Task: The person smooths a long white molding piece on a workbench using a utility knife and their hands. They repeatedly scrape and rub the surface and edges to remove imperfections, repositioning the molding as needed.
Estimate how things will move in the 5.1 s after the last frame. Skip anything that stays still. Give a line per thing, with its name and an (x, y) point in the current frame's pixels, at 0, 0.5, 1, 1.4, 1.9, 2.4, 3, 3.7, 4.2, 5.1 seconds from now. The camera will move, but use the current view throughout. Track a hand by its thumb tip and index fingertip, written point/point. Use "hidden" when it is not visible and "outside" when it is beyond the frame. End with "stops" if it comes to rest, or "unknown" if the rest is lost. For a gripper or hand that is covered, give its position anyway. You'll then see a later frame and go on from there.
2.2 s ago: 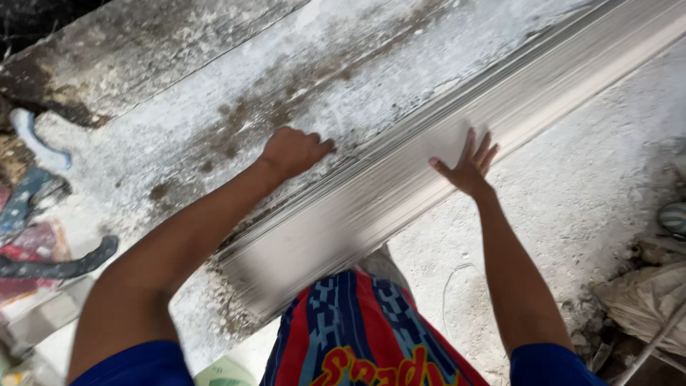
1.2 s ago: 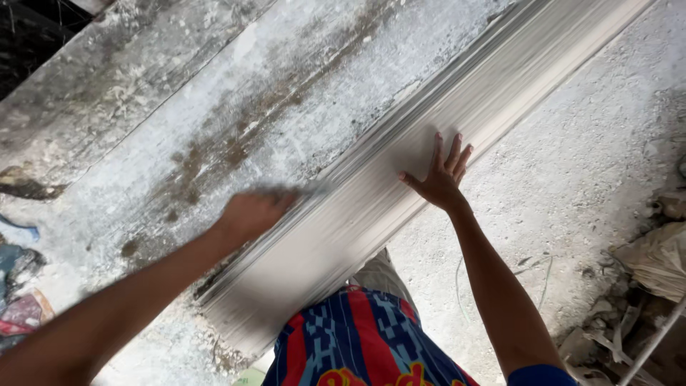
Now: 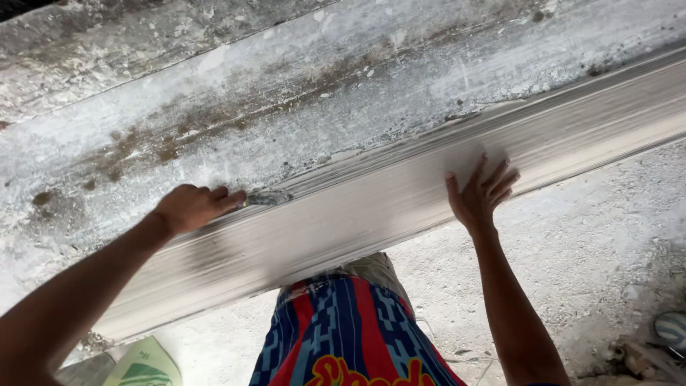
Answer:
utility knife: (253, 198) (335, 166) (461, 126) (362, 156) (409, 139) (430, 136) (435, 130) (468, 128) (449, 130) (622, 68)
left hand: (230, 203)/(258, 188) (307, 167)/(330, 156) (454, 131)/(455, 126) (349, 161)/(364, 150) (396, 146)/(407, 130) (411, 146)/(420, 131) (412, 141)/(424, 125) (446, 136)/(464, 122) (428, 139)/(443, 129) (612, 72)/(608, 70)
right hand: (446, 176)/(489, 153) (449, 173)/(493, 150) (448, 175)/(497, 152) (444, 178)/(490, 153) (515, 168)/(549, 145) (590, 122)/(598, 112) (594, 121)/(609, 101) (600, 119)/(613, 102) (597, 125)/(608, 106) (573, 136)/(586, 118)

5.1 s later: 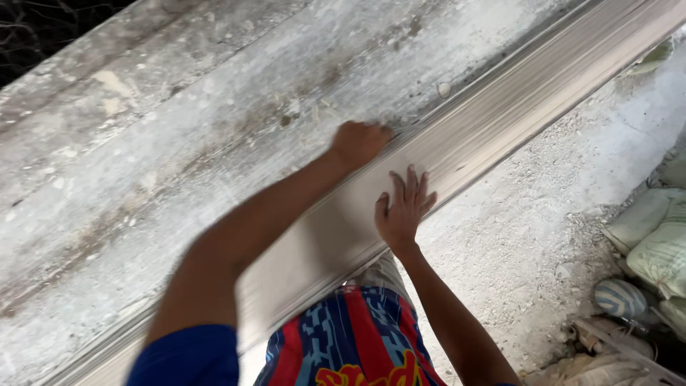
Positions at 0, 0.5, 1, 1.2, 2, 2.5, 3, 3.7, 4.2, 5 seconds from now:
utility knife: (394, 132) (371, 142) (387, 129) (430, 101) (564, 10) outside outside (388, 255) outside outside
left hand: (386, 139)/(386, 135) (355, 155)/(369, 138) (369, 139)/(387, 123) (407, 110)/(423, 98) (547, 23)/(556, 8) outside outside (409, 257)/(391, 262) outside outside
right hand: (386, 196)/(393, 175) (492, 106)/(505, 88) (487, 113)/(500, 93) (478, 119)/(494, 100) (630, 9)/outside (618, 25)/outside (619, 14)/outside (447, 108)/(435, 100) (348, 271)/(342, 268) outside

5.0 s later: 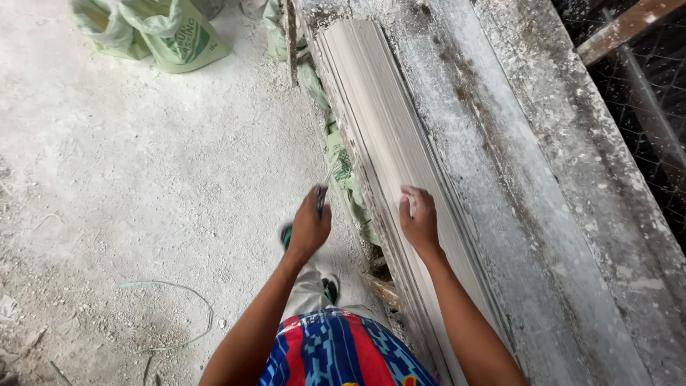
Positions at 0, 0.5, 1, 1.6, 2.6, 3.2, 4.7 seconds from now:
utility knife: (320, 199) (337, 123) (331, 109) (325, 86) (311, 74) (319, 42) (340, 78)
long white molding piece: (423, 214) (423, 214) (423, 214) (423, 214) (423, 214) (401, 231) (429, 275)
left hand: (328, 202)/(317, 181) (337, 133)/(330, 124) (338, 127)/(327, 119) (332, 107)/(326, 102) (315, 84)/(308, 80) (324, 51)/(315, 49) (330, 80)/(335, 76)
right hand: (403, 198)/(403, 186) (386, 159)/(394, 141) (384, 163)/(392, 145) (383, 163)/(393, 146) (381, 169)/(391, 151) (381, 180)/(390, 161) (423, 243)/(450, 275)

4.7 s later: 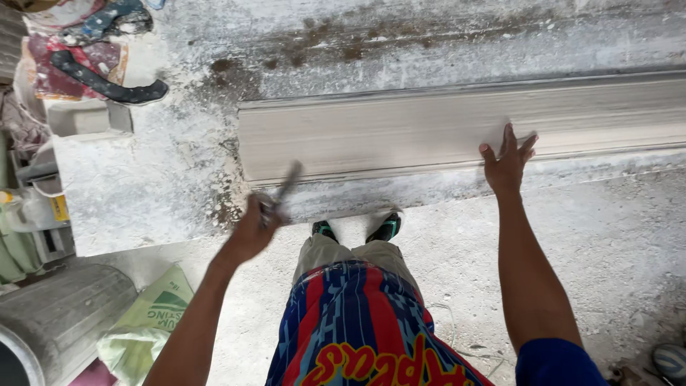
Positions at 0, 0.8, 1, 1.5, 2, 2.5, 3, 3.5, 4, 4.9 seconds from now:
utility knife: (279, 195) (384, 187) (299, 195) (436, 169) (514, 161) (511, 169) (558, 164) (597, 152) outside outside
long white molding piece: (482, 127) (521, 117) stops
left hand: (283, 210)/(273, 200) (376, 198)/(382, 188) (301, 214)/(304, 196) (429, 180)/(425, 174) (512, 172)/(505, 162) (508, 181)/(508, 171) (557, 177)/(558, 164) (589, 166)/(585, 158) outside outside
right hand: (476, 139)/(511, 117) (488, 242)/(501, 228) (497, 287)/(510, 277) (501, 227)/(513, 212) (554, 257)/(559, 244) (578, 297)/(581, 288) (602, 281)/(601, 273) outside/(682, 255) outside outside

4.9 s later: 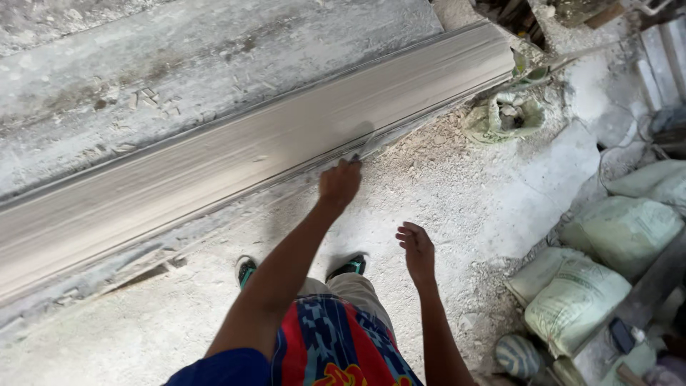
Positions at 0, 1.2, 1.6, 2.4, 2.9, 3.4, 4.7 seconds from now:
utility knife: (357, 157) (419, 140) (437, 128) (452, 126) (459, 120) (415, 161) (169, 342)
left hand: (359, 166)/(358, 162) (423, 154)/(420, 151) (445, 139)/(438, 140) (462, 135)/(455, 134) (463, 135)/(460, 128) (408, 177)/(406, 157) (166, 351)/(165, 347)
right hand: (408, 234)/(404, 226) (463, 168)/(456, 165) (466, 143)/(458, 140) (488, 122)/(478, 123) (490, 130)/(484, 142) (458, 138)/(451, 139) (191, 341)/(157, 336)

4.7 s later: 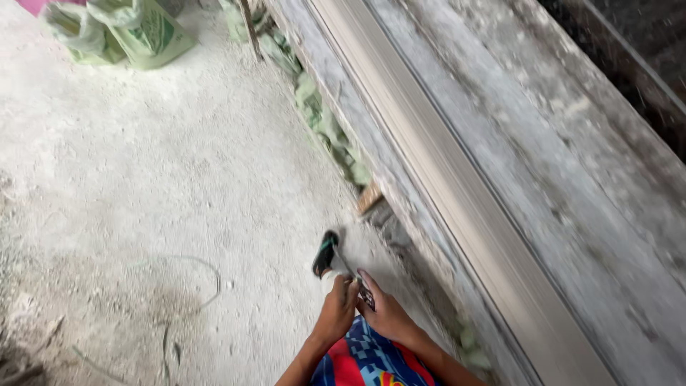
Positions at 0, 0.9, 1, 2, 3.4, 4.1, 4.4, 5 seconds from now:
utility knife: (358, 283) (358, 34) (357, 36) (336, 8) (363, 27) (345, 10) (366, 32) (347, 10)
left hand: (355, 285)/(353, 279) (337, 30)/(344, 7) (340, 31)/(353, 21) (330, 25)/(327, 22) outside stops
right hand: (358, 301)/(359, 269) (356, 44)/(363, 37) (355, 43)/(362, 40) (331, 6)/(336, 11) (363, 21)/(366, 38) (346, 12)/(344, 25) (364, 24)/(361, 40) (346, 5)/(346, 19)

